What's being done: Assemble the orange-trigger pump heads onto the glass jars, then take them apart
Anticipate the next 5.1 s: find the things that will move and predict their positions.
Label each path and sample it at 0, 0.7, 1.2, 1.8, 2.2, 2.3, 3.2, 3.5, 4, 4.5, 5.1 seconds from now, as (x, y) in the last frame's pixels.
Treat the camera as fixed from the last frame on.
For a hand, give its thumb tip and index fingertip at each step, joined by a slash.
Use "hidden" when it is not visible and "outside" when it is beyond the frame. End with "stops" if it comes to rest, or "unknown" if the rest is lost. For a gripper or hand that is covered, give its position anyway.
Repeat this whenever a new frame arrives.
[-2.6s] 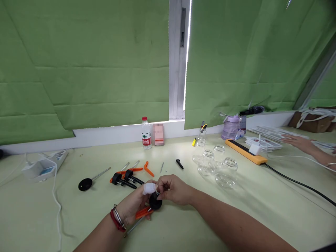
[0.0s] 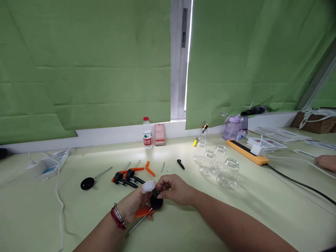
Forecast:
assembled pump head with orange trigger: (155, 202) (156, 181) (156, 181) (134, 172) (105, 174) (97, 175) (104, 178) (106, 183) stops
black pump cap with metal tube: (88, 183) (88, 183) (88, 183) (88, 183) (88, 183) (88, 183) (88, 183) (87, 182) (86, 179) (80, 180) (107, 166)
left hand: (156, 183)/(162, 190) (146, 172)/(158, 172) (151, 178)/(153, 172) (140, 170)/(137, 164) unknown
right hand: (158, 199)/(159, 192) (163, 177)/(156, 172) (161, 186)/(151, 195) (160, 199)/(152, 197) (160, 201)/(153, 199) (161, 202)/(153, 200) (161, 205)/(154, 203) (161, 205)/(155, 203) (161, 203)/(155, 198) (158, 189)/(151, 179) (156, 181)/(151, 180)

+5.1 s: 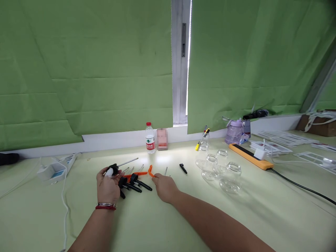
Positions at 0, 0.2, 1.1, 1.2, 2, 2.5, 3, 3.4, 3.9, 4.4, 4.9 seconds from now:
black pump cap with metal tube: (113, 169) (123, 169) (140, 173) (143, 174) (152, 179) (154, 183) (155, 184) (155, 185) (158, 188) (159, 191) (159, 192)
orange trigger lever: (151, 172) (150, 174) (173, 180) (173, 172) (170, 171) (166, 175) (166, 178) (166, 180) (164, 184) (164, 188) (166, 189)
left hand: (113, 172)/(107, 168) (122, 171)/(119, 165) (137, 172)/(137, 168) (142, 174)/(142, 169) (157, 182)/(153, 175) (160, 188)/(158, 174) (161, 188)/(160, 177) (160, 189)/(160, 177) (165, 197)/(163, 177) (166, 203)/(163, 176) (156, 183)/(162, 175)
right hand: (160, 186)/(155, 184) (159, 185)/(153, 183) (178, 182)/(175, 178) (180, 177)/(176, 171) (175, 177)/(170, 176) (172, 184)/(168, 180) (172, 187)/(169, 181) (171, 189)/(166, 185) (172, 195)/(167, 193) (172, 198)/(165, 194) (171, 199)/(166, 197)

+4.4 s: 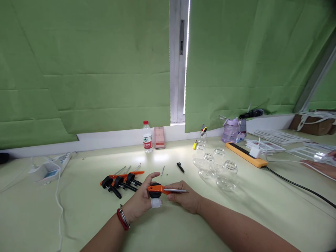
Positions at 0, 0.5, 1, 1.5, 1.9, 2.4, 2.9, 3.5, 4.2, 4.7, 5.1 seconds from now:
black pump cap with metal tube: (155, 190) (154, 192) (147, 181) (146, 181) (145, 181) (149, 182) (156, 186) (162, 197) (160, 195) stops
orange trigger lever: (160, 188) (161, 189) (156, 177) (155, 175) (154, 176) (156, 177) (158, 183) (163, 191) (159, 189) stops
short metal rod: (163, 171) (163, 171) (163, 171) (161, 179) (160, 186) (153, 198) (154, 203) (161, 182) (158, 186) hidden hidden
left hand: (163, 202)/(160, 175) (153, 182)/(159, 174) (144, 173)/(149, 166) (144, 172)/(149, 167) (144, 173)/(148, 169) (147, 173)/(150, 171) (154, 179)/(161, 180) (160, 185)/(169, 186) (158, 184)/(165, 187) (158, 183)/(165, 187) (157, 183)/(162, 188)
right hand: (168, 197)/(161, 193) (168, 198)/(163, 196) (163, 188)/(160, 180) (159, 190)/(158, 179) (160, 207)/(154, 196) (156, 219)/(155, 220) (159, 196)/(151, 195) (166, 176)/(162, 176) (161, 184)/(157, 180) (161, 186)/(157, 187) (161, 188)/(157, 190)

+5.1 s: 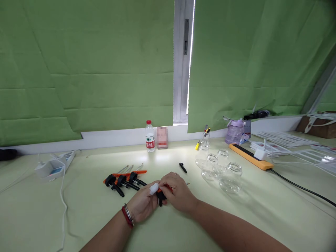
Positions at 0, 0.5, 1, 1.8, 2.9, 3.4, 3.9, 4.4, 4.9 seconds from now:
black pump cap with metal tube: (161, 195) (161, 192) (161, 191) (157, 186) (147, 176) (149, 179) (149, 180) (149, 178) (153, 174)
orange trigger lever: (160, 190) (159, 188) (159, 184) (159, 179) (150, 167) (152, 169) stops
short metal rod: hidden hidden hidden (162, 195) (157, 180) stops
black plastic nozzle: (183, 167) (183, 167) (183, 167) hidden (167, 180) (164, 184) (163, 184) (160, 187) (167, 194)
left hand: (160, 182)/(165, 188) (158, 181)/(163, 183) (163, 190)/(168, 179) (163, 187)/(163, 186) (153, 178)/(152, 174) (158, 187)/(155, 176) (159, 185)/(154, 176) (156, 184)/(150, 168) (164, 201)/(155, 166)
right hand: (164, 187)/(160, 190) (160, 198)/(158, 190) (162, 192)/(157, 191) (166, 181)/(164, 171) (169, 178)/(167, 180) (166, 183)/(164, 185) (164, 184)/(163, 186) (160, 186)/(157, 189) (163, 183)/(158, 190)

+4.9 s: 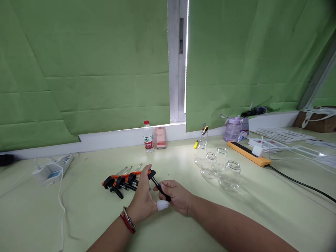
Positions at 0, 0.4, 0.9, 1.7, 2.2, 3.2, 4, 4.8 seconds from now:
black pump cap with metal tube: (151, 174) (154, 173) (155, 174) (155, 174) (153, 176) (159, 183) (156, 201) (157, 207)
orange trigger lever: (149, 171) hidden hidden hidden hidden hidden (145, 213) (145, 218)
black plastic nozzle: (165, 195) (164, 196) (164, 198) (162, 197) (161, 199) (163, 207) hidden hidden
tiny metal screw: (169, 174) (169, 174) (169, 174) (169, 174) (169, 174) (169, 174) hidden (163, 182)
left hand: (163, 201)/(153, 166) (163, 202)/(155, 168) (163, 207)/(155, 168) (169, 204)/(156, 167) (165, 207)/(156, 171) (168, 222)/(164, 173) (156, 188)/(161, 184) (158, 191)/(164, 190)
right hand: (161, 183)/(156, 191) (161, 184)/(156, 192) (160, 185)/(155, 193) (159, 185)/(154, 193) (159, 185)/(154, 194) (166, 182)/(161, 190) (173, 177)/(170, 180) (165, 184)/(164, 183)

